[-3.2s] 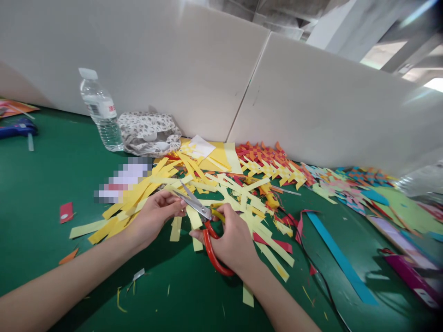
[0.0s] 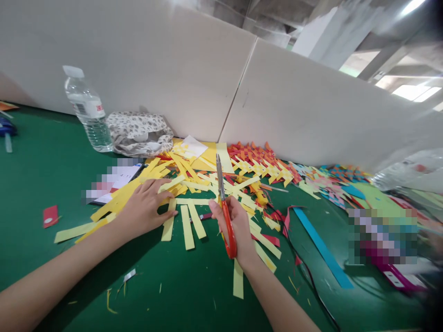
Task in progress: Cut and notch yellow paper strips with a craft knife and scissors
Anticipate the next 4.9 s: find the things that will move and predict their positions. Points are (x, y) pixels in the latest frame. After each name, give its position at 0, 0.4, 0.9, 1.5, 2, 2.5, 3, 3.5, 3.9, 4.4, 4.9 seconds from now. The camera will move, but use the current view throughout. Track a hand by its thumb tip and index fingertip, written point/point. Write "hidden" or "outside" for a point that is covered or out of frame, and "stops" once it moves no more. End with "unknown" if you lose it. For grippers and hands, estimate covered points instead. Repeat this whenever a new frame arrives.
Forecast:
red and yellow scissors: (223, 201) (223, 203) (208, 213) (234, 198) (238, 196) (243, 195) (230, 203) (205, 214) (201, 216) stops
pale yellow paper strip: (169, 222) (171, 187) (187, 213) (200, 214) (204, 215) (204, 215) (198, 229) (175, 188) (168, 183) stops
left hand: (175, 209)/(174, 199) (171, 186)/(163, 181) (188, 205)/(178, 193) (194, 229)/(190, 222) (196, 235)/(188, 233) (196, 236)/(190, 231) (196, 244)/(192, 243) (181, 201)/(177, 201) (179, 199)/(174, 202) (180, 199)/(175, 204) (181, 200)/(176, 205)
right hand: (211, 204)/(219, 211) (210, 205)/(218, 212) (193, 229)/(208, 219) (211, 208)/(225, 203) (214, 204)/(230, 201) (218, 202)/(233, 200) (207, 214)/(225, 205) (193, 229)/(210, 212) (184, 230)/(209, 214) (182, 232)/(207, 217) (181, 235)/(207, 221)

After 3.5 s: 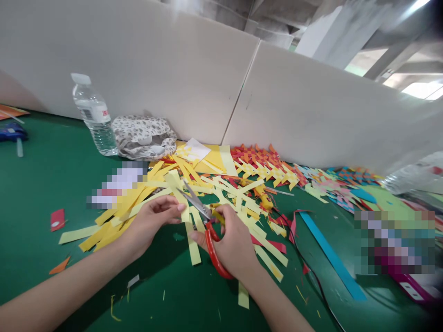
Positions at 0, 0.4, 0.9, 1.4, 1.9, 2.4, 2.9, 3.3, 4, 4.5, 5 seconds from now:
red and yellow scissors: (209, 219) (205, 221) (204, 223) (203, 224) (204, 225) (215, 215) (217, 214) (206, 220) (204, 223) stops
pale yellow paper strip: (179, 195) (171, 191) (169, 189) (169, 190) (171, 191) (188, 206) (191, 199) (168, 176) (161, 181) (163, 181) (156, 181)
left hand: (185, 206)/(181, 206) (183, 204)/(178, 207) (184, 204)/(179, 209) (185, 205)/(179, 210) (184, 204)/(178, 211) (193, 218)/(187, 218) (192, 216)/(190, 212) (181, 202)/(175, 201) (182, 206)/(180, 205) (182, 206)/(179, 205) (178, 201)/(175, 201)
right hand: (197, 234)/(214, 217) (188, 235)/(212, 219) (186, 238)/(210, 221) (185, 241)/(211, 226) (189, 238)/(213, 230) (195, 235)/(210, 221) (202, 227)/(215, 216) (190, 235)/(211, 218) (186, 240)/(211, 221) (190, 238)/(212, 225) (190, 238)/(212, 226)

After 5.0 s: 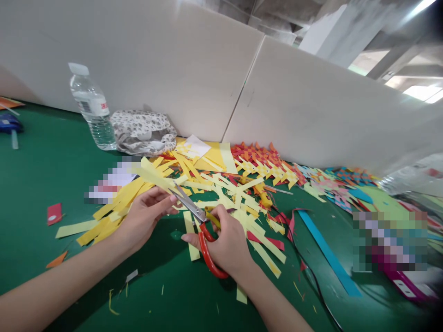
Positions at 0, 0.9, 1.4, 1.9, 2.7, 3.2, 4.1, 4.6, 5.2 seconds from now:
red and yellow scissors: (203, 220) (204, 220) (203, 220) (203, 220) (214, 212) (214, 210) (230, 204) (229, 209) (204, 217)
pale yellow paper strip: (156, 176) (160, 179) (163, 180) (166, 183) (192, 206) (188, 220) (197, 247) (194, 247) (185, 214)
left hand: (178, 197)/(175, 197) (181, 199)/(175, 203) (182, 200)/(176, 204) (184, 203)/(179, 205) (198, 226)/(192, 228) (192, 211)/(188, 213) (201, 247)/(203, 238) (202, 238)/(194, 238) (181, 199)/(176, 200)
right hand: (189, 234)/(211, 223) (188, 235)/(212, 224) (188, 235)/(214, 226) (188, 236)/(211, 224) (193, 230)/(210, 219) (194, 229)/(209, 218) (205, 218)/(223, 209) (204, 218)/(223, 212) (194, 232)/(210, 215)

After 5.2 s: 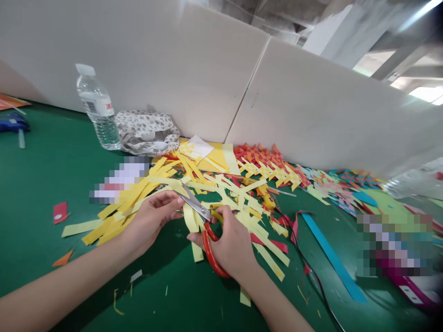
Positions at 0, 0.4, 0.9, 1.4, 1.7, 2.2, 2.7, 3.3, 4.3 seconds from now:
red and yellow scissors: (208, 219) (208, 219) (208, 221) (207, 221) (207, 220) (216, 213) (232, 202) (227, 202) (258, 196)
pale yellow paper strip: (189, 215) (190, 219) (190, 218) (190, 218) (191, 220) (195, 221) (181, 228) hidden hidden
pale yellow paper strip: (197, 245) (197, 245) (197, 245) (197, 245) (197, 245) (197, 245) (197, 245) (197, 252) (178, 242)
pale yellow paper strip: hidden hidden hidden hidden hidden hidden (204, 225) (209, 239) (196, 245)
left hand: (185, 200)/(181, 201) (188, 203)/(184, 205) (188, 203)/(184, 205) (188, 202)/(184, 205) (190, 206)/(186, 208) (195, 216)/(189, 216) (182, 208)/(182, 198) (201, 254)/(217, 240) (203, 229)/(213, 218)
right hand: (198, 233)/(214, 217) (197, 234)/(216, 220) (195, 235)/(217, 225) (195, 235)/(219, 228) (194, 236)/(217, 225) (204, 225)/(221, 221) (233, 209)/(239, 207) (230, 214)/(235, 205) (231, 206)/(241, 200)

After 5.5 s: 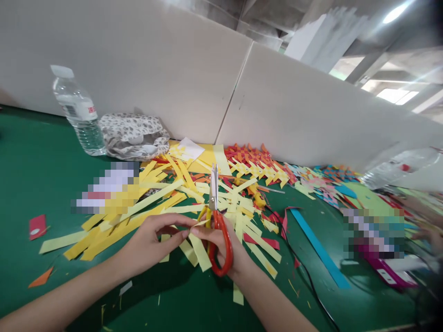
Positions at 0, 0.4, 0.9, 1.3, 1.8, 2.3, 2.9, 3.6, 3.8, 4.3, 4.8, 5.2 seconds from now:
red and yellow scissors: hidden (216, 208) (226, 209) (244, 201) (248, 202) (251, 202) (251, 201) (238, 204) (235, 204) (228, 211) (204, 220) (200, 221)
pale yellow paper strip: (199, 247) (184, 216) (195, 235) (203, 218) (200, 212) (201, 211) (199, 211) (191, 209) (189, 206) (182, 209) (182, 216) (184, 224)
left hand: (190, 232)/(198, 227) (189, 220)/(183, 222) (196, 245)/(191, 245) (191, 227)/(187, 221) (186, 216)/(182, 203) (187, 218)/(183, 204) (183, 212)/(178, 194) (170, 200)/(165, 188) (168, 195)/(163, 184) (181, 209)/(180, 213) (179, 208)/(179, 211) (182, 214)/(181, 216)

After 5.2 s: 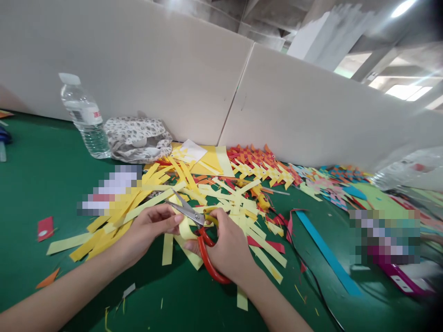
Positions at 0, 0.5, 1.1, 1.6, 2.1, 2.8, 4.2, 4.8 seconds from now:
red and yellow scissors: (202, 224) (202, 226) (201, 227) (215, 216) (213, 216) (221, 210) (251, 199) (225, 210)
pale yellow paper strip: (186, 227) (186, 228) (186, 228) (185, 225) (186, 219) (187, 213) (210, 201) hidden
long bright yellow paper strip: hidden hidden hidden hidden hidden hidden (163, 211) (165, 226)
left hand: (184, 217)/(183, 219) (183, 218)/(186, 218) (184, 216)/(187, 216) (186, 216)/(182, 224) (176, 201)/(175, 203) (171, 196)/(172, 196) (165, 211)/(160, 211) (171, 197)/(166, 195)
right hand: (190, 246)/(207, 220) (189, 246)/(208, 225) (188, 243)/(211, 230) (191, 239)/(210, 224) (190, 241)/(207, 223) (197, 230)/(213, 217) (234, 199)/(236, 200) (201, 224)/(217, 214)

